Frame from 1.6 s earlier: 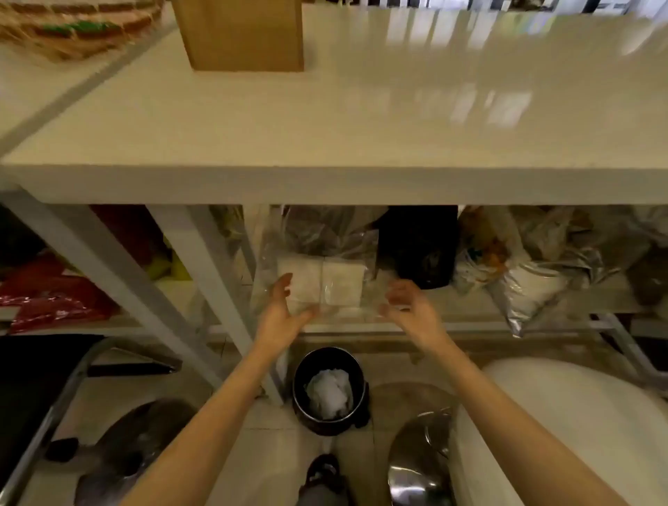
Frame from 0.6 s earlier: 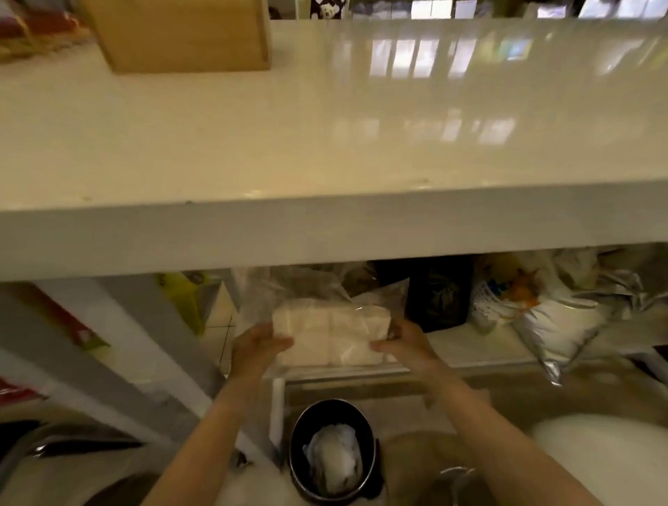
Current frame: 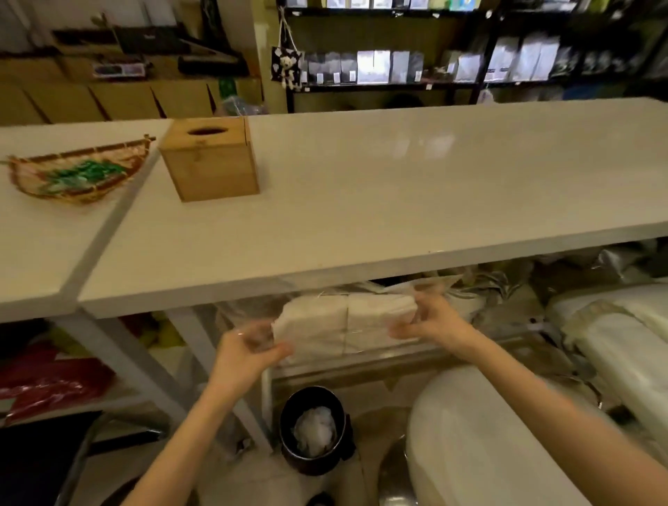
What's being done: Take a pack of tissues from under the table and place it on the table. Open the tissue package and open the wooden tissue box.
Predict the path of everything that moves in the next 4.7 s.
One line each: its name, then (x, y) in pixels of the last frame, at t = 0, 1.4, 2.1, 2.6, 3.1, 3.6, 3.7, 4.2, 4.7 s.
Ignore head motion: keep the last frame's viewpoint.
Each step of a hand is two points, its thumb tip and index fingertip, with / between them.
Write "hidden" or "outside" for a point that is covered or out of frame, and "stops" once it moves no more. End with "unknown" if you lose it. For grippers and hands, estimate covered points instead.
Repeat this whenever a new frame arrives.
clear plastic wrapper: (342, 326) (331, 167) (344, 181) (343, 189) (345, 187) (335, 169) (337, 172) (334, 173) (347, 165)
stack of white tissues: (312, 327) (318, 164) (322, 147) stops
stack of white tissues: (378, 320) (370, 154) (372, 135) stops
left hand: (289, 350)/(284, 331) (287, 173)/(265, 194) (384, 112)/(391, 138) (369, 113)/(381, 157) (362, 104)/(380, 147) (311, 141)/(316, 153) (305, 145)/(316, 152) (293, 132)/(296, 133) (295, 122)/(288, 112)
right hand: (392, 337)/(384, 309) (393, 172)/(400, 174) (391, 149)/(393, 158) (389, 150)/(394, 152) (409, 105)/(405, 113) (362, 106)/(363, 110) (333, 122)/(334, 113) (310, 140)/(311, 144) (327, 128)/(325, 131)

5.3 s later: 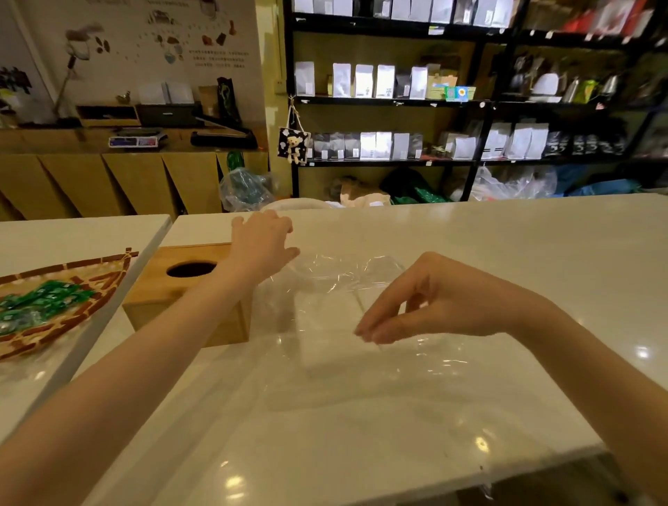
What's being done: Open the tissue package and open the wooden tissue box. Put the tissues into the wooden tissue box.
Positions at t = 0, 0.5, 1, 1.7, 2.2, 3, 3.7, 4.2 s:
clear plastic wrapper: (360, 329) (367, 372) (369, 352) (345, 313) stops
wooden tissue box with hinged lid: (190, 294) (190, 294) (190, 294) (190, 294) (197, 300) (193, 330) (189, 322) (182, 320)
left hand: (301, 246)/(290, 227) (374, 375)/(378, 325) (343, 326)/(359, 291) (299, 272)/(301, 233) (202, 306)/(192, 277) (187, 274)/(182, 274) (190, 202)/(146, 156) (345, 372)/(344, 328)
right hand: (371, 335)/(352, 330) (377, 442)/(379, 486) (377, 328)/(361, 299) (299, 265)/(292, 234) (196, 296)/(197, 274) (183, 255)/(197, 278) (242, 198)/(233, 226) (355, 358)/(346, 324)

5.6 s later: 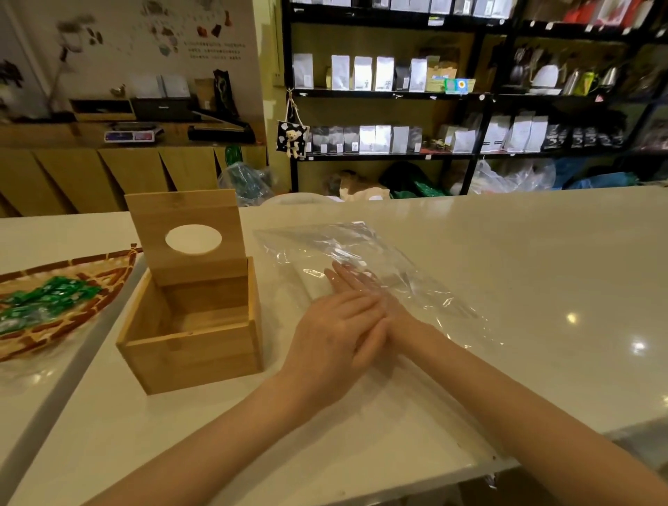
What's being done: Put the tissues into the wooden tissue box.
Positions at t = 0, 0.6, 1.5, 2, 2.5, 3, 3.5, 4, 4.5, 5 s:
clear plastic wrapper: (381, 308) (366, 319) (364, 330) (367, 333) (383, 341) (374, 322) stops
stack of white tissues: (326, 276) (343, 293) (428, 397) (466, 412) (474, 288) (291, 260) (196, 279) (199, 289) (211, 297) (214, 304)
left hand: (387, 322)/(387, 307) (338, 237)/(317, 259) (341, 252)/(313, 259) (334, 264)/(327, 261) (359, 253)/(357, 254) (256, 257)/(258, 255) (157, 258)/(152, 259) (160, 260)/(153, 270) (170, 274)/(167, 275) (174, 302)/(158, 301)
right hand: (342, 305)/(341, 286) (331, 328)/(321, 288) (450, 489)/(420, 404) (494, 439)/(475, 392) (492, 252)/(492, 261) (318, 232)/(310, 237) (218, 246)/(229, 239) (224, 248)/(231, 254) (227, 263)/(235, 263) (229, 273)/(237, 267)

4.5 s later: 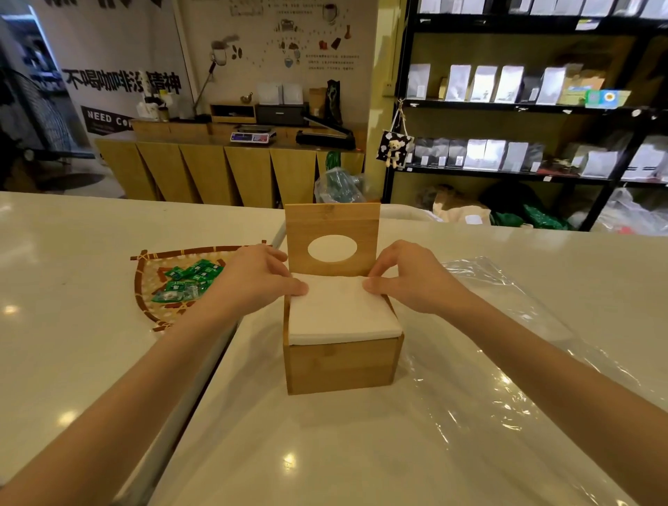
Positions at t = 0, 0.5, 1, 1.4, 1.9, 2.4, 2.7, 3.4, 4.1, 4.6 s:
clear plastic wrapper: (501, 370) (501, 370) (501, 370) (501, 370) (501, 370) (501, 370) (501, 370) (513, 383) (485, 369) (476, 372)
stack of white tissues: (341, 310) (342, 316) (341, 322) (352, 321) (352, 321) (339, 325) stops
stack of white tissues: (514, 313) (514, 313) (514, 313) (514, 313) (514, 313) (514, 313) (514, 313) (514, 313) (523, 317) (551, 363)
left hand: (308, 281)/(303, 280) (305, 307)/(293, 303) (302, 306)/(289, 293) (335, 308)/(333, 295) (336, 327)/(322, 330) (425, 317)/(424, 302) (605, 434)/(577, 365) (599, 410)/(588, 407) (491, 279)/(478, 276) (483, 281)/(475, 290)
right hand: (361, 279)/(365, 280) (358, 289)/(363, 282) (364, 288)/(362, 289) (368, 298)/(357, 296) (380, 319)/(364, 306) (416, 282)/(400, 279) (548, 330)/(529, 325) (626, 459)/(569, 420) (492, 335)/(497, 302) (535, 401)/(522, 354)

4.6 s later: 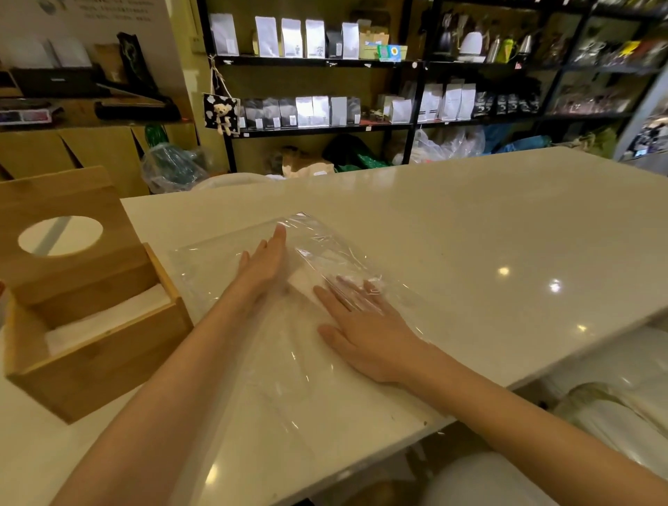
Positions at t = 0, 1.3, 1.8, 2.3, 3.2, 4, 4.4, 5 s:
stack of white tissues: (332, 284) (446, 314) (299, 244) (66, 258) (90, 298) (95, 311) (93, 310) (82, 311)
left hand: (281, 229)/(287, 239) (301, 252)/(294, 242) (267, 229)/(274, 229) (36, 248)/(40, 244) (37, 287)/(40, 290) (41, 304)/(32, 305) (85, 341)/(73, 302) (66, 305)/(51, 297)
right hand: (319, 321)/(316, 284) (471, 286)/(441, 263) (319, 214)/(300, 213) (125, 234)/(127, 235) (122, 257)/(136, 256) (124, 268)/(137, 261) (152, 306)/(151, 282) (123, 277)/(136, 259)

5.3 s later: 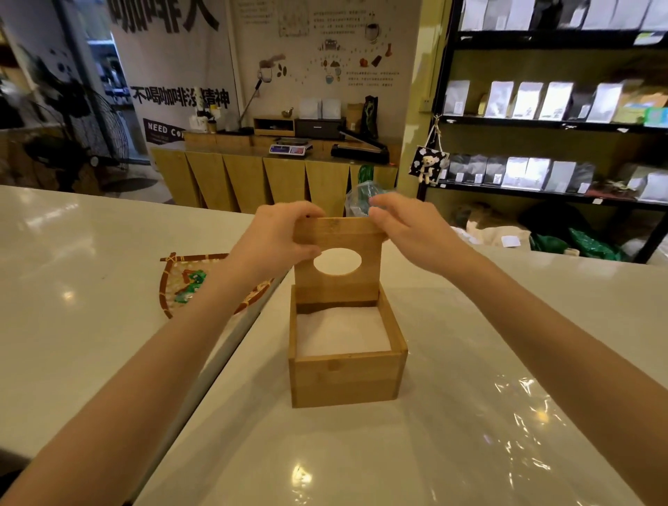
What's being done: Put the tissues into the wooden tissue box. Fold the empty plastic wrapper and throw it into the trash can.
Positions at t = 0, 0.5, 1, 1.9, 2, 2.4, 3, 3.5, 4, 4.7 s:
clear plastic wrapper: (511, 396) (511, 396) (511, 396) (511, 396) (511, 396) (511, 396) (517, 432) (543, 452) (598, 423) (574, 332)
wooden tissue box with hinged lid: (344, 336) (343, 348) stops
left hand: (323, 245)/(326, 204) (327, 292)/(334, 265) (327, 372)/(334, 325) (389, 264)/(398, 248) (401, 228)/(413, 219) (488, 324)/(474, 278) (478, 409)/(430, 360) (466, 375)/(450, 318) (500, 314)/(485, 287) (542, 265)/(546, 262)
right hand: (366, 209)/(362, 202) (385, 291)/(371, 271) (378, 367)/(371, 332) (538, 210)/(547, 162) (654, 129)/outside (576, 298)/(567, 284) (562, 389)/(603, 398) (593, 383)/(616, 391) outside (601, 322)/(577, 294)

